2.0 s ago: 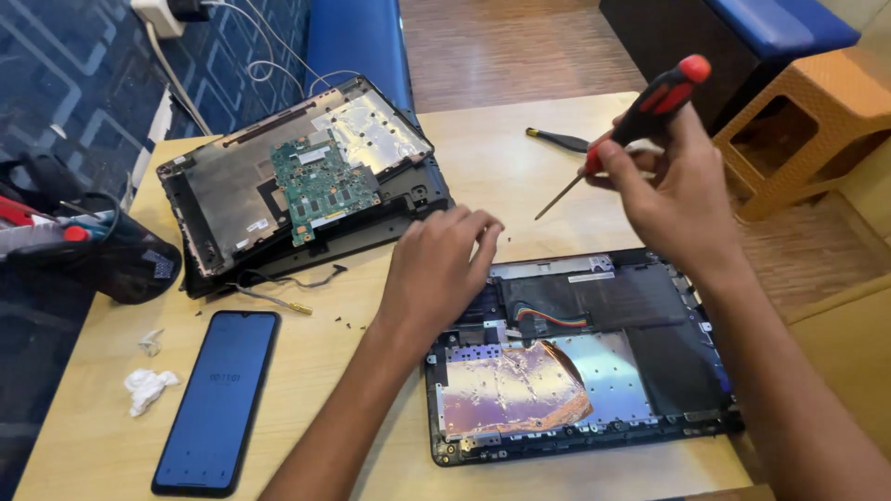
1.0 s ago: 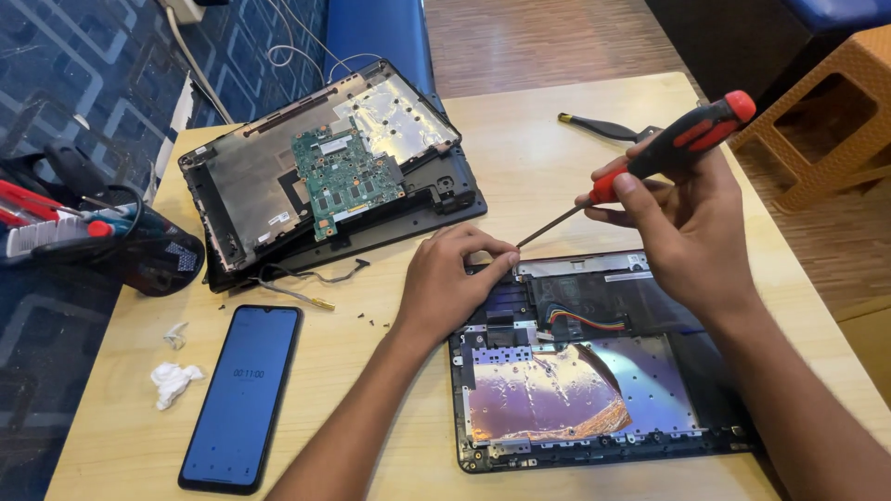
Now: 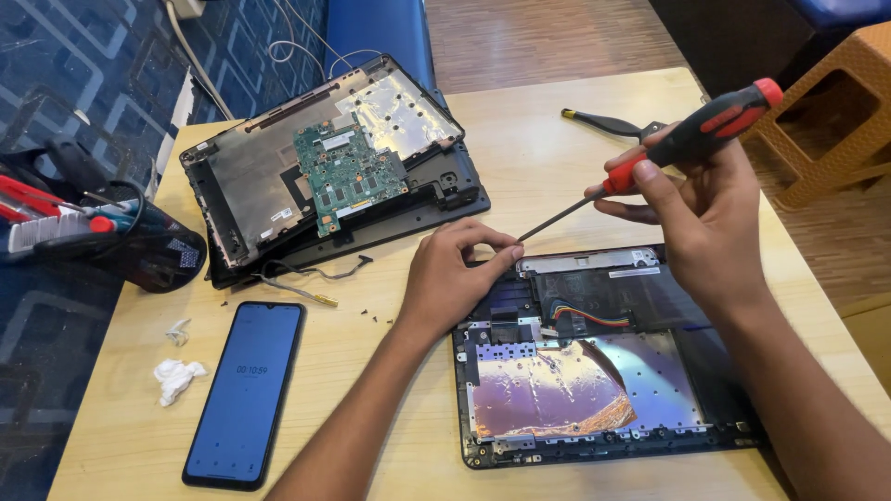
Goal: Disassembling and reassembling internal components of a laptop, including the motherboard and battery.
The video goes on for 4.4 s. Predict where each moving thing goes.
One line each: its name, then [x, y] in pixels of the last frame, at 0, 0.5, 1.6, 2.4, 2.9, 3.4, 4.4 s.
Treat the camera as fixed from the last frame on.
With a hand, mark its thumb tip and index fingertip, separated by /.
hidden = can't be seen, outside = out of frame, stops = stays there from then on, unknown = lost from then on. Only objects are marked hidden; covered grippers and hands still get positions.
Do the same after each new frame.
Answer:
red and black screwdriver: [647, 161] [647, 166] [639, 168] [637, 171] [634, 158] [596, 177] [551, 178]
left hand: [521, 249]/[520, 251] [521, 249]/[519, 250] [523, 254]/[519, 254] [522, 256]/[523, 246] [501, 260]/[518, 226] [495, 256]/[517, 232] [600, 82]/[595, 95]
right hand: [640, 168]/[654, 147] [636, 177]/[652, 147] [622, 184]/[646, 154] [614, 184]/[635, 152] [618, 164]/[645, 146] [575, 194]/[594, 171] [525, 216]/[538, 181]

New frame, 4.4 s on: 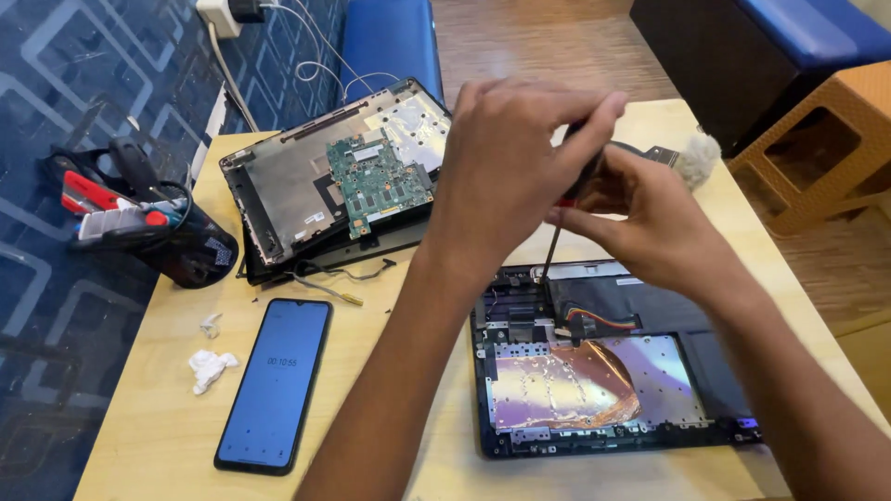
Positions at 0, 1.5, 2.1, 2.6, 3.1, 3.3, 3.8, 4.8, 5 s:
red and black screwdriver: [572, 188] [585, 206] [588, 213] [588, 223] [604, 223] [591, 218] [581, 206] [578, 218] [579, 222]
left hand: [621, 107]/[613, 118] [654, 120]/[663, 120] [654, 127]/[665, 134] [677, 139]/[682, 138] [694, 149]/[698, 141] [673, 139]/[680, 129] [656, 120]/[659, 116] [656, 129]/[669, 146] [661, 129]/[665, 158]
right hand: [546, 222]/[558, 192] [573, 208]/[567, 158] [570, 216]/[583, 196] [587, 219]/[580, 213] [613, 242]/[590, 253] [580, 245]/[575, 220] [564, 235]/[558, 215] [568, 220]/[595, 202] [581, 224]/[580, 179]

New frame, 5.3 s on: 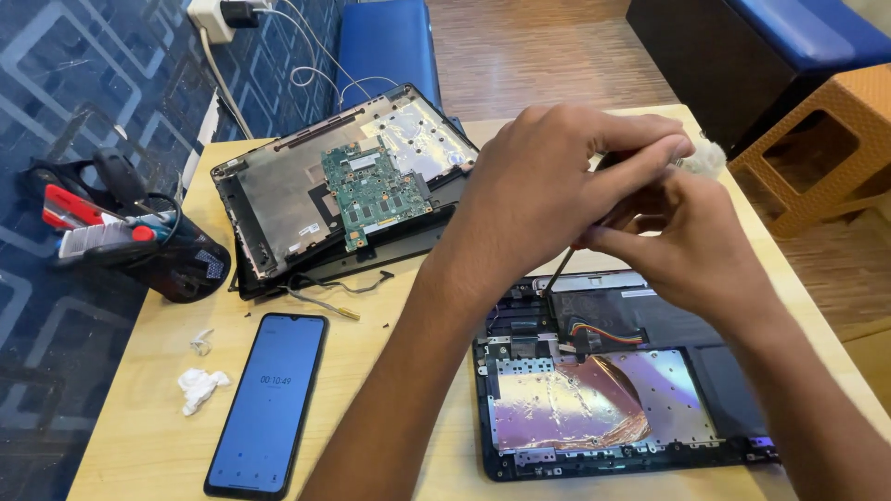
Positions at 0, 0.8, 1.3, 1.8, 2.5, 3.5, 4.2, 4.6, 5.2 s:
red and black screwdriver: [582, 238] [757, 115] [802, 155] [792, 158] [781, 159] [728, 168] [709, 184] [674, 188] [649, 204]
left hand: [672, 144]/[666, 179] [593, 213]/[600, 199] [543, 273]/[543, 263] [543, 290]/[547, 266] [548, 285]/[544, 268] [546, 280]/[546, 276] [559, 288]/[547, 288] [609, 329]/[606, 321] [614, 348]/[611, 311]
right hand: [573, 235]/[605, 227] [776, 92]/[763, 99] [835, 138]/[842, 159] [823, 142]/[826, 166] [814, 144]/[819, 165] [751, 147]/[770, 157] [721, 161]/[732, 167] [681, 167]/[676, 187] [658, 188]/[660, 187]

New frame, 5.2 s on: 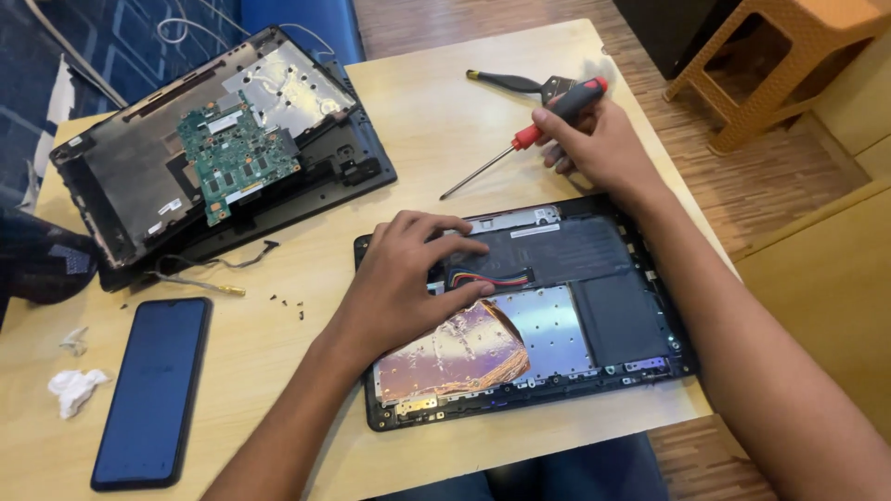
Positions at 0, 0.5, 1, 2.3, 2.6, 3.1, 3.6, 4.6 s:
red and black screwdriver: [533, 132] [537, 128] [538, 130] [535, 133] [535, 134] [542, 133] [541, 133] [518, 165]
green motherboard: [237, 156] [237, 156] [237, 156] [237, 156] [237, 156] [237, 156] [235, 136] [204, 229]
laptop cover with silver foil lining: [205, 146] [205, 146] [205, 146] [205, 146] [205, 146] [205, 146] [215, 144] [166, 169]
left hand: [489, 290]/[488, 252] [520, 301]/[497, 214] [537, 290]/[551, 211] [629, 360]/[622, 295] [628, 372]/[616, 300] [380, 188]/[358, 121] [221, 182]/[242, 118] [227, 226]/[170, 197]
right hand: [536, 114]/[545, 113] [541, 109]/[564, 95] [542, 109]/[563, 99] [540, 111]/[549, 112] [537, 114]/[545, 127] [547, 113]/[556, 122] [546, 113]/[552, 124] [547, 135]/[552, 135]

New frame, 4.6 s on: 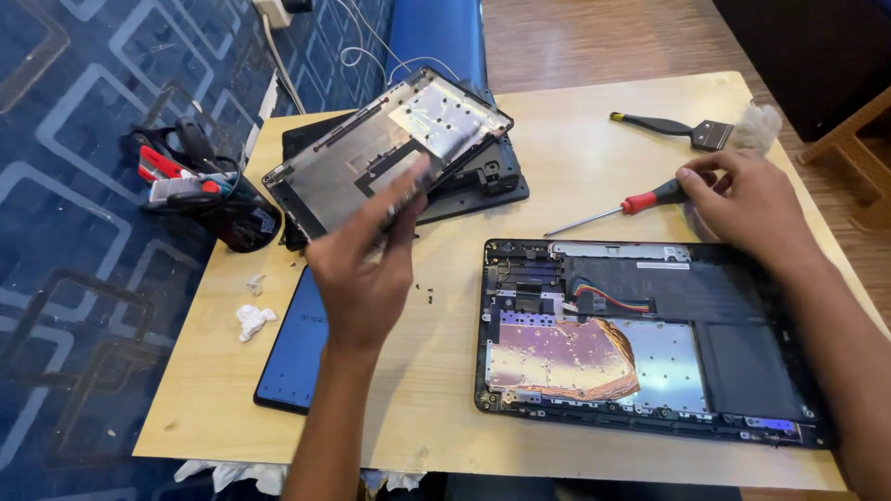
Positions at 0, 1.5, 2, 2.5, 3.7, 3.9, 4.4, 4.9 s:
green motherboard: [401, 206] [490, 270] [508, 283] [517, 289] [516, 316] stops
left hand: [425, 205]/[410, 174] [472, 287]/[477, 275] [481, 295]/[507, 280] [491, 302]/[519, 288] [475, 336]/[524, 322] [476, 334]/[528, 317] [475, 335]/[521, 323] [473, 336]/[521, 316]
right hand: [682, 176]/[685, 177] [532, 282]/[541, 286] [536, 279]/[540, 285] [545, 304]/[539, 298] [551, 285]/[553, 297] [538, 293]/[535, 296] [540, 285]/[547, 298] [543, 276]/[545, 297]

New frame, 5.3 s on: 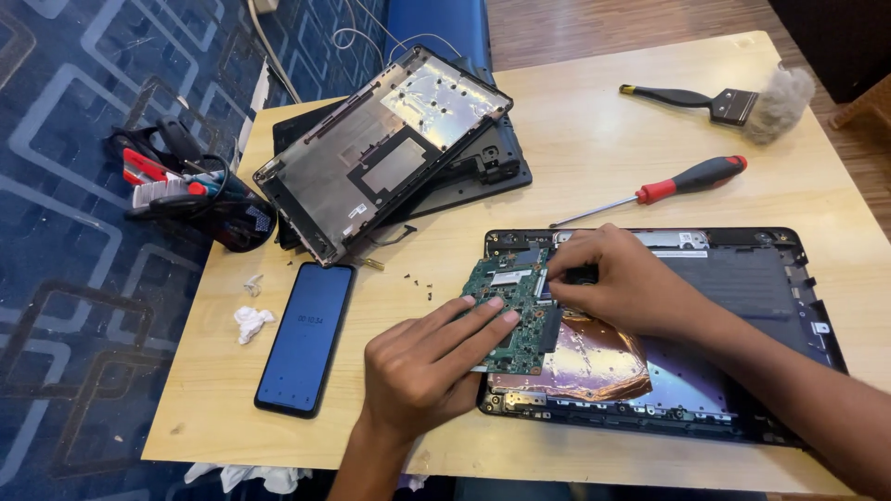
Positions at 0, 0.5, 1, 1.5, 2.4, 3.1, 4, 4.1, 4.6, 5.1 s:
green motherboard: [511, 310] [521, 317] [521, 318] [520, 316] [522, 318] [520, 315] [528, 317] [526, 316] [522, 319] [532, 321]
left hand: [471, 340]/[512, 319] [468, 343]/[527, 330] [476, 342]/[529, 330] [476, 342]/[528, 326] [479, 340]/[527, 327] [492, 346]/[526, 320] [485, 338]/[529, 323] [505, 363]/[530, 326] [512, 285]/[513, 256] [512, 271]/[508, 273]
right hand: [549, 286]/[552, 296] [538, 278]/[541, 305] [539, 293]/[528, 300] [534, 287]/[534, 304] [551, 280]/[555, 298] [538, 300]/[518, 295] [538, 282]/[531, 297] [535, 283]/[527, 298] [538, 279]/[531, 289] [559, 267]/[573, 288]

